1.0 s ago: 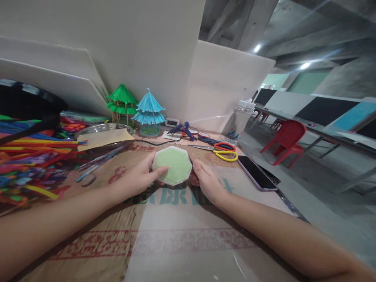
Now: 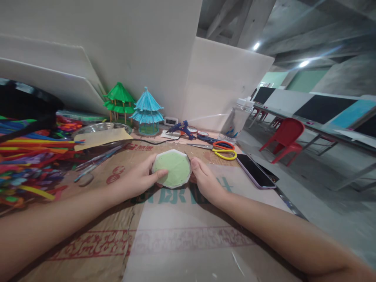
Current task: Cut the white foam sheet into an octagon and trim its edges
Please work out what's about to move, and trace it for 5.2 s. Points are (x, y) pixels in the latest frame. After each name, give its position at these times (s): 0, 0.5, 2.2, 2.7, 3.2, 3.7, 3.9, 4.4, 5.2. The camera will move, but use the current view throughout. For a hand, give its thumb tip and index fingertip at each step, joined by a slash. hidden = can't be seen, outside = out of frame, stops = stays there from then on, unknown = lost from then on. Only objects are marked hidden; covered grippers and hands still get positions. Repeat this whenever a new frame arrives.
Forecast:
white foam octagon with green face: (172, 168) (172, 169) (168, 160) (169, 161) (170, 162) (171, 164) (171, 164) (172, 168) (171, 162)
small dark metal cutter: (190, 160) (189, 159) (189, 160) (190, 160) (190, 160) (189, 157) (189, 156) (190, 159) (199, 158)
left hand: (167, 170)/(169, 160) (168, 171)/(170, 158) (167, 161)/(166, 151) (167, 162)/(166, 151) (166, 163)/(167, 151) (168, 166)/(168, 154) (168, 166)/(169, 154) (168, 172)/(170, 158) (168, 165)/(167, 154)

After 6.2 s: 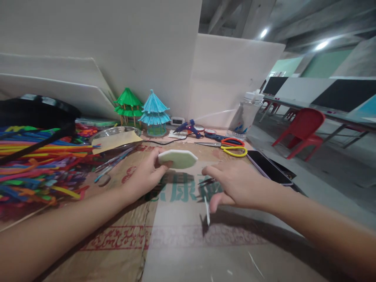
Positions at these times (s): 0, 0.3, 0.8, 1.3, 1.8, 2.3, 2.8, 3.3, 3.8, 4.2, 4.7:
white foam octagon with green face: (177, 159) (178, 159) (178, 169) (176, 170) (176, 170) (177, 170) (178, 171) (178, 172) (179, 169) (181, 173) (181, 174)
small dark metal cutter: (204, 153) (205, 150) (201, 166) (197, 170) (197, 171) (196, 171) (197, 171) (192, 171) (198, 158) (193, 165) (193, 165)
thin white foam strip: (207, 211) (208, 223) stops
left hand: (171, 162)/(169, 159) (173, 163)/(169, 158) (176, 172)/(178, 171) (166, 173)/(178, 168) (166, 174)/(178, 169) (172, 172)/(179, 170) (168, 175)/(179, 170) (170, 176)/(182, 171) (178, 171)/(177, 163) (178, 177)/(181, 173) (178, 178)/(182, 173)
right hand: (204, 199)/(206, 183) (209, 157)/(197, 146) (198, 172)/(193, 165) (200, 176)/(193, 168) (200, 176)/(193, 169) (199, 174)/(193, 169) (200, 175)/(193, 171) (196, 174)/(191, 171) (201, 163)/(193, 158) (197, 170)/(190, 161) (197, 169)/(190, 163)

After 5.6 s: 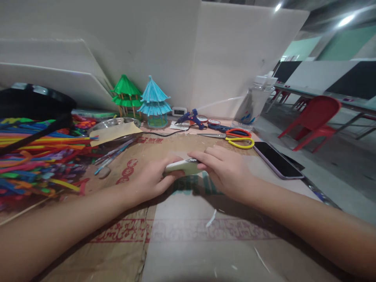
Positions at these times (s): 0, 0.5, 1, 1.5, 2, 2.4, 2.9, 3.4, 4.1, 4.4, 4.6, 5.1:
small dark metal cutter: (193, 161) (193, 162) (191, 163) (204, 156) (201, 165) (198, 164) (201, 162) (195, 171) (197, 168) (196, 168) (195, 167) (199, 163)
left hand: (179, 172)/(185, 167) (174, 172)/(184, 165) (172, 173)/(184, 165) (175, 165)/(181, 163) (168, 170)/(183, 164) (170, 170)/(184, 164) (170, 168)/(183, 163) (171, 173)/(186, 167) (171, 172)/(185, 167) stops
right hand: (198, 166)/(190, 156) (196, 168)/(192, 156) (195, 169)/(189, 159) (207, 160)/(197, 152) (203, 170)/(194, 160) (203, 169)/(193, 160) (205, 167)/(196, 158) (198, 175)/(188, 164) (200, 173)/(190, 163) (198, 173)/(189, 163) (198, 171)/(190, 163) (203, 168)/(194, 160)

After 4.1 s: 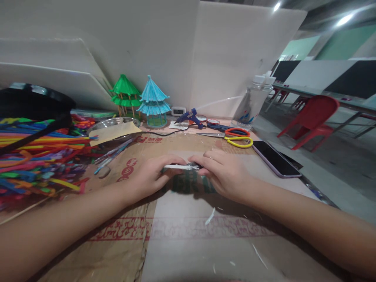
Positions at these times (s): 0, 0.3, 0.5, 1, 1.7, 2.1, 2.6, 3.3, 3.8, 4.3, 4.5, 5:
white foam octagon with green face: (180, 167) (180, 167) (180, 167) (180, 165) (183, 166) (174, 151) (174, 151) (181, 159) (181, 159) (181, 164) (181, 165) (182, 161)
small dark metal cutter: (196, 167) (194, 167) (194, 166) (198, 162) (219, 173) (223, 164) (262, 198) (210, 153) (200, 156) (192, 163) (191, 164) (197, 156)
thin white foam strip: (210, 217) (210, 217) (210, 217) (210, 217) (210, 217) (210, 217) (296, 233) hidden hidden hidden hidden hidden
left hand: (170, 171)/(185, 166) (170, 171)/(184, 164) (170, 171)/(184, 165) (172, 169)/(183, 164) (172, 167)/(182, 163) (177, 148)/(176, 145) (176, 148)/(175, 144) (178, 160)/(178, 152) (172, 162)/(180, 159) (171, 166)/(182, 162) (172, 168)/(183, 163) (175, 165)/(182, 163)
right hand: (198, 172)/(189, 162) (197, 172)/(188, 162) (197, 170)/(189, 162) (202, 166)/(193, 159) (203, 165)/(199, 169) (223, 173)/(225, 186) (261, 201)/(283, 220) (196, 155)/(195, 154) (203, 160)/(192, 150) (197, 168)/(187, 160) (197, 168)/(187, 160) (201, 161)/(192, 154)

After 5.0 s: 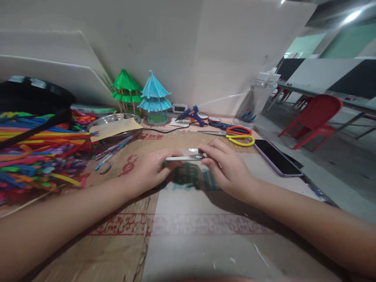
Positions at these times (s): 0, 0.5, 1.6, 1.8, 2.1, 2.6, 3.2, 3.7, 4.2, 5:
small dark metal cutter: (199, 154) (213, 156) (203, 155) (202, 155) (204, 154) (200, 157) (198, 158) (204, 154) (200, 155) (211, 155)
right hand: (203, 159)/(193, 152) (202, 157)/(201, 160) (206, 158)/(200, 152) (206, 158)/(199, 152) (206, 157)/(199, 151) (203, 162)/(197, 153) (203, 161)/(196, 155) (205, 157)/(200, 150) (205, 158)/(198, 153) (203, 158)/(202, 157)

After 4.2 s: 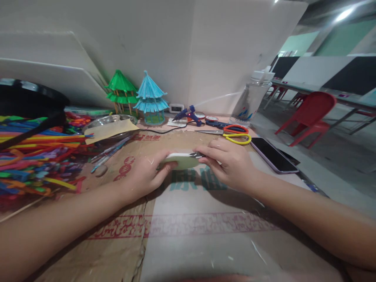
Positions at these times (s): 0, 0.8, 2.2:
small dark metal cutter: (197, 155) (207, 155) (202, 153)

